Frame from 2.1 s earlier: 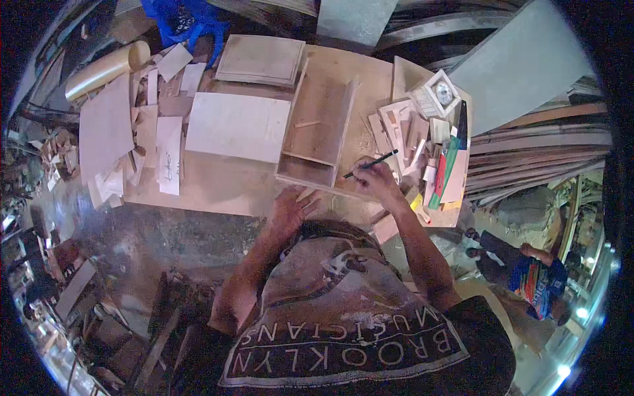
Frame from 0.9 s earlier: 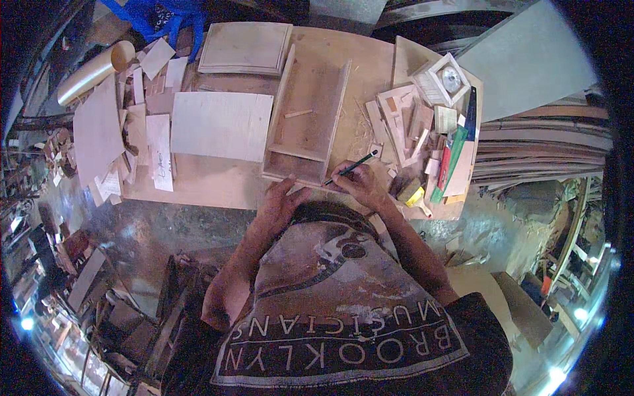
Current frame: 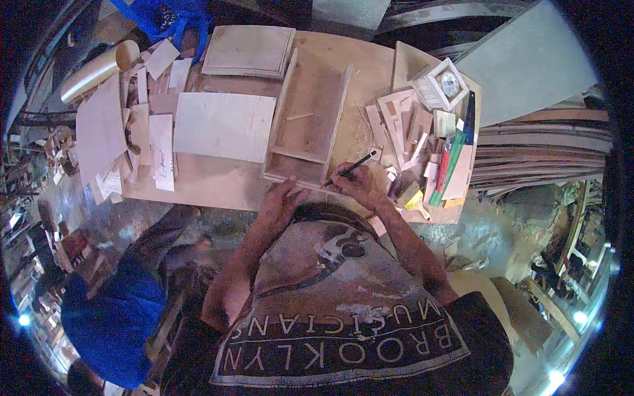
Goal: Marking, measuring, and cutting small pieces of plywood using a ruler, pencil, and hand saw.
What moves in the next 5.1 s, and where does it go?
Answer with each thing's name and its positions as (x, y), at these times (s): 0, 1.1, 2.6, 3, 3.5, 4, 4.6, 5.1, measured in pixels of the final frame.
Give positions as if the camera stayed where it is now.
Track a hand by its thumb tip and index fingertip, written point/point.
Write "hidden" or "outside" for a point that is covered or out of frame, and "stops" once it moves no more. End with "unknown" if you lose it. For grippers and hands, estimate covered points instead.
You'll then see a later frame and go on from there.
dark pencil: (350, 169) (389, 171) (321, 195) (440, 192) (452, 199) (465, 207) (221, 214) (220, 207)
plywood strip marked R: (321, 189) (323, 195) (251, 179) (246, 180) (246, 180) (252, 178) (256, 172) (254, 172)
green plastic ruler: (448, 168) (448, 168) (448, 168) (448, 168) (455, 170) (467, 198) (213, 202) (209, 195)
left hand: (290, 177)/(295, 174) (288, 184)/(296, 180) (216, 192)/(215, 186) (204, 197)/(209, 195) (217, 196)/(216, 192) (215, 191)/(212, 173) (216, 189)/(216, 162) (222, 190)/(225, 165)
right hand: (334, 178)/(334, 179) (375, 172)/(368, 170) (313, 201)/(316, 197) (434, 190)/(441, 190) (443, 187)/(457, 187) (453, 211)/(470, 209) (220, 221)/(237, 207) (215, 214)/(232, 199)

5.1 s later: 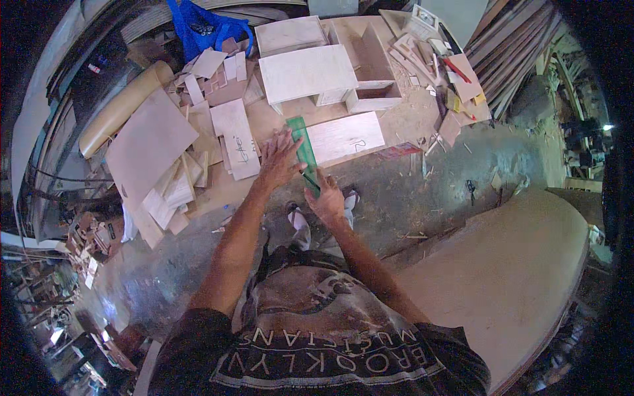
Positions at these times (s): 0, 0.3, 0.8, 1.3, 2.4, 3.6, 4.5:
dark pencil: (310, 181) (311, 181) (311, 181) (311, 181) (329, 175) (329, 165) (326, 155)
right hand: (308, 191)/(320, 168) (308, 191)/(319, 168) (307, 192)/(320, 168) (307, 192)/(319, 168) (322, 180)/(329, 165) (327, 166)/(321, 160) (322, 159)/(320, 153)

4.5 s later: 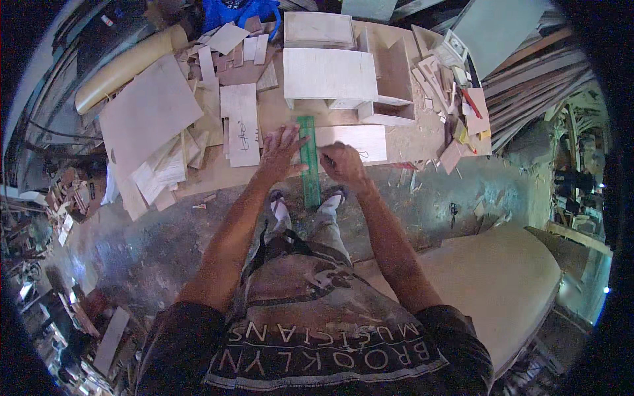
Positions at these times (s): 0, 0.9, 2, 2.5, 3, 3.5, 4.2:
dark pencil: (328, 158) hidden (426, 153) (439, 166) (448, 164) (418, 128) (441, 167)
plywood strip marked R: (326, 143) (326, 143) (353, 167) (375, 156) (385, 154) (375, 170) (381, 161)
green plastic ruler: (309, 160) (314, 152) (435, 124) (434, 117) (434, 117) (425, 118) (432, 92)
left hand: (306, 169)/(307, 136) (304, 168)/(304, 135) (343, 191)/(337, 146) (345, 166)/(342, 146) (346, 149)/(346, 136) (334, 163)/(340, 154) (346, 152)/(348, 143)
right hand: (324, 162)/(323, 155) (305, 193)/(327, 168) (421, 151)/(425, 147) (432, 155)/(430, 154) (445, 151)/(439, 147) (411, 131)/(423, 129) (440, 171)/(437, 161)

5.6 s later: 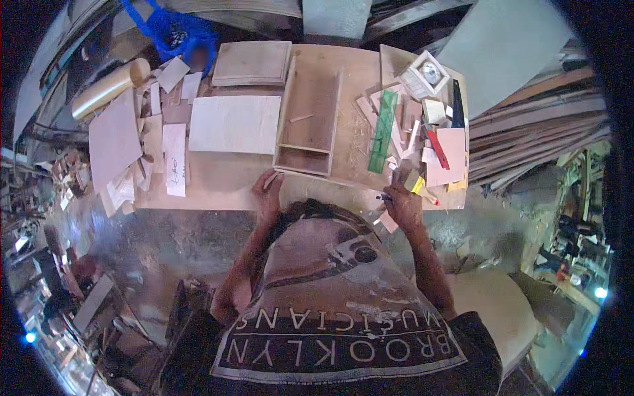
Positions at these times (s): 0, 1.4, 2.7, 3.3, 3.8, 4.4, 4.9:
dark pencil: (384, 198) (385, 201) (385, 198) (384, 203) (384, 201) (383, 207) (370, 218)
plywood strip marked R: (329, 185) (329, 187) (328, 186) (328, 185) (329, 185) (328, 186) (321, 198)
left hand: (281, 177)/(276, 172) (278, 190)/(273, 181) (280, 186)/(277, 177) (273, 192)/(272, 178) (274, 189)/(274, 178) (271, 182)/(273, 178) (266, 203)/(268, 199)
right hand: (387, 200)/(386, 191) (387, 199)/(386, 190) (387, 199)/(388, 190) (386, 200)/(386, 190) (386, 200)/(386, 190) (387, 205)/(386, 194) (367, 227)/(373, 200)

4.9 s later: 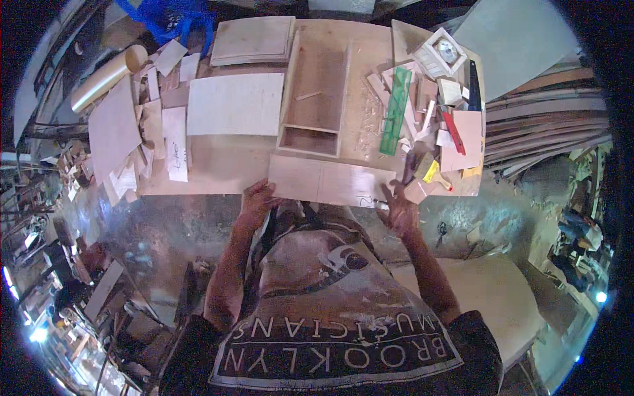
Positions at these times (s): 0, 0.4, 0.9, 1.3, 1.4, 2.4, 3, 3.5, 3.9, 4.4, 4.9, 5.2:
dark pencil: (382, 203) (357, 185) (330, 173) (397, 138) (401, 135) (244, 236) (261, 234) (274, 206) (261, 178) (261, 187) (266, 188) (265, 189)
plywood strip marked R: (331, 181) (290, 178) (265, 166) (263, 171) stops
green plastic ruler: (395, 111) (395, 111) (395, 111) (398, 106) (402, 104) (211, 238) (221, 232) (228, 196) (244, 181) stops
left hand: (273, 186)/(276, 181) (241, 189)/(240, 180) (221, 174)/(211, 165) (229, 187)/(221, 171) (226, 188)/(218, 171) (201, 242)/(200, 212) (209, 235)/(208, 207) (225, 225)/(217, 205) (236, 200)/(230, 188) (251, 180)/(248, 148) (250, 186)/(245, 150) (250, 186)/(244, 150)
right hand: (379, 212)/(385, 184) (345, 197)/(363, 170) (322, 180)/(338, 168) (390, 134)/(409, 138) (387, 132)/(404, 134) (249, 250)/(243, 227) (260, 242)/(251, 218) (264, 208)/(269, 198) (254, 179)/(258, 181) (255, 185)/(264, 185) stops

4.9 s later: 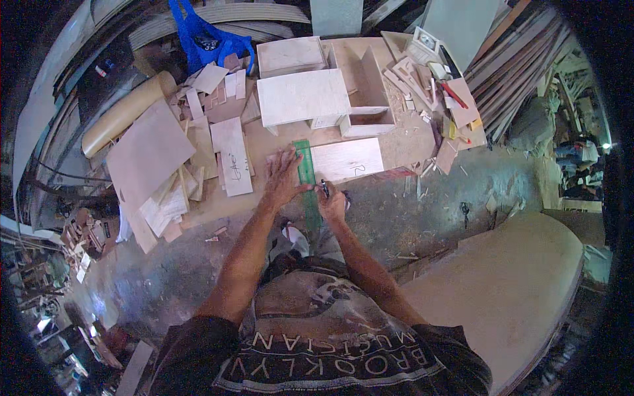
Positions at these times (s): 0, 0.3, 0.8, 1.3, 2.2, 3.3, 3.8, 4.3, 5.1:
dark pencil: (325, 189) (326, 189) (327, 190) (329, 192) (328, 191) (343, 175) (331, 167) (331, 158) (329, 165)
right hand: (317, 187)/(322, 184) (317, 187)/(322, 184) (318, 187)/(322, 185) (319, 189)/(322, 186) (318, 189)/(319, 188) (342, 161)/(336, 167) (328, 164)/(326, 160) (326, 158)/(324, 154) (325, 166)/(324, 162)

